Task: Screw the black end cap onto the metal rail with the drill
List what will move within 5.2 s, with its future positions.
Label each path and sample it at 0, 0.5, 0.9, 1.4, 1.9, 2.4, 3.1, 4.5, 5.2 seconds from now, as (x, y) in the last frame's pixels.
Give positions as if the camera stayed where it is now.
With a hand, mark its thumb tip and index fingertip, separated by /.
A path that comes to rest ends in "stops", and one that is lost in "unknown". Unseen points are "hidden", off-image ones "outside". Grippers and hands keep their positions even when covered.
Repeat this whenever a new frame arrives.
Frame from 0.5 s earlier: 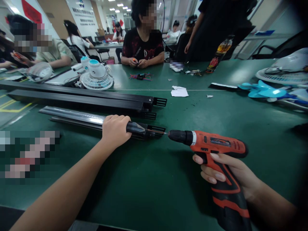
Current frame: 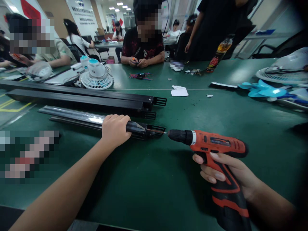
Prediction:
left hand: (128, 127)/(128, 126) (128, 127)/(128, 126) (128, 127)/(128, 126) (128, 128)/(129, 126) (129, 129)/(128, 125) (129, 129)/(128, 126) (126, 127)/(128, 125) (131, 122)/(129, 127) (131, 122)/(129, 127)

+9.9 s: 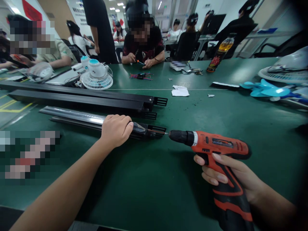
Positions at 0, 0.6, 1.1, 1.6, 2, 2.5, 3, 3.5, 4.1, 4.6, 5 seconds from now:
left hand: (132, 122)/(129, 126) (132, 121)/(129, 125) (133, 120)/(129, 124) (133, 121)/(130, 124) (132, 121)/(130, 125) (132, 121)/(130, 125) (132, 121)/(133, 122) (133, 122)/(134, 120) (133, 121)/(132, 119) (131, 120)/(127, 129) (132, 120)/(127, 128)

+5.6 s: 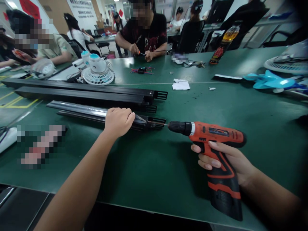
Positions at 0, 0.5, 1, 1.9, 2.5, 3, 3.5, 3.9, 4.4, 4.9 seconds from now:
left hand: (132, 113)/(128, 121) (132, 113)/(134, 114) (132, 113)/(133, 117) (134, 114)/(133, 117) (133, 113)/(135, 113) (133, 113)/(131, 119) stops

